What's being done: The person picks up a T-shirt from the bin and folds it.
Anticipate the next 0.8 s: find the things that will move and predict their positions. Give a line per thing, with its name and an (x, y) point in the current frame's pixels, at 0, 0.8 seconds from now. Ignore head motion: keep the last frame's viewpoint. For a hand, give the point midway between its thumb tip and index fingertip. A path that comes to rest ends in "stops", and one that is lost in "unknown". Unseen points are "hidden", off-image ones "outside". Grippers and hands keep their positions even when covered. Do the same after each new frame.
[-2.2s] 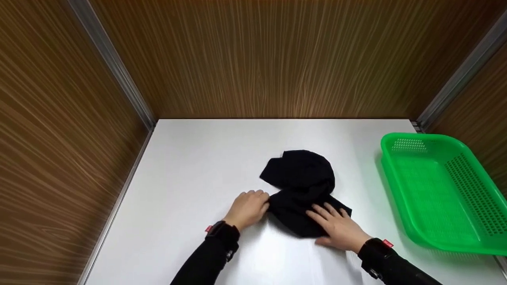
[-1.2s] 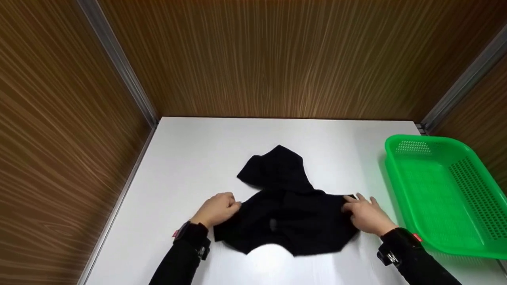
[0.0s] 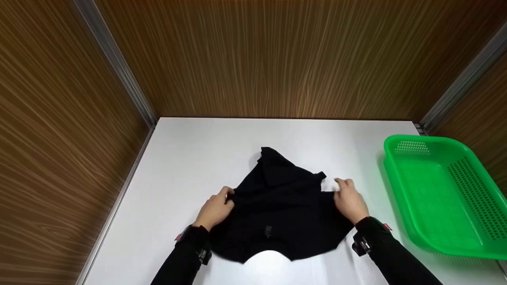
left hand: (237, 193) (250, 204)
right hand: (339, 185) (308, 194)

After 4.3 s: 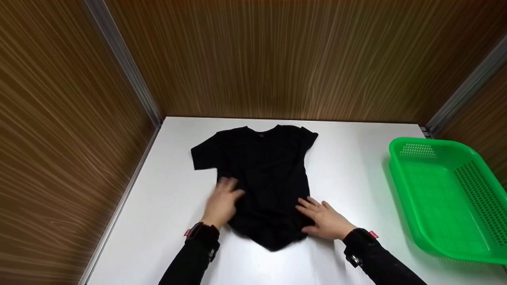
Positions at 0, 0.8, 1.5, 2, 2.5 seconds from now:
black T-shirt: hidden (260, 176) (261, 179) (260, 185) (261, 191)

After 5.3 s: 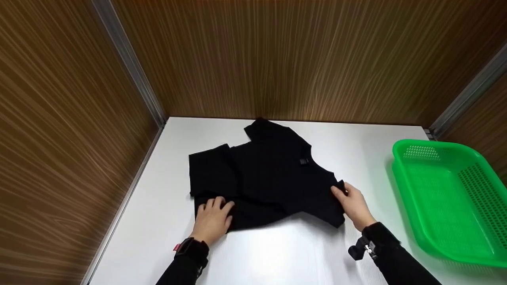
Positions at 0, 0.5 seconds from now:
left hand: (237, 207) (228, 213)

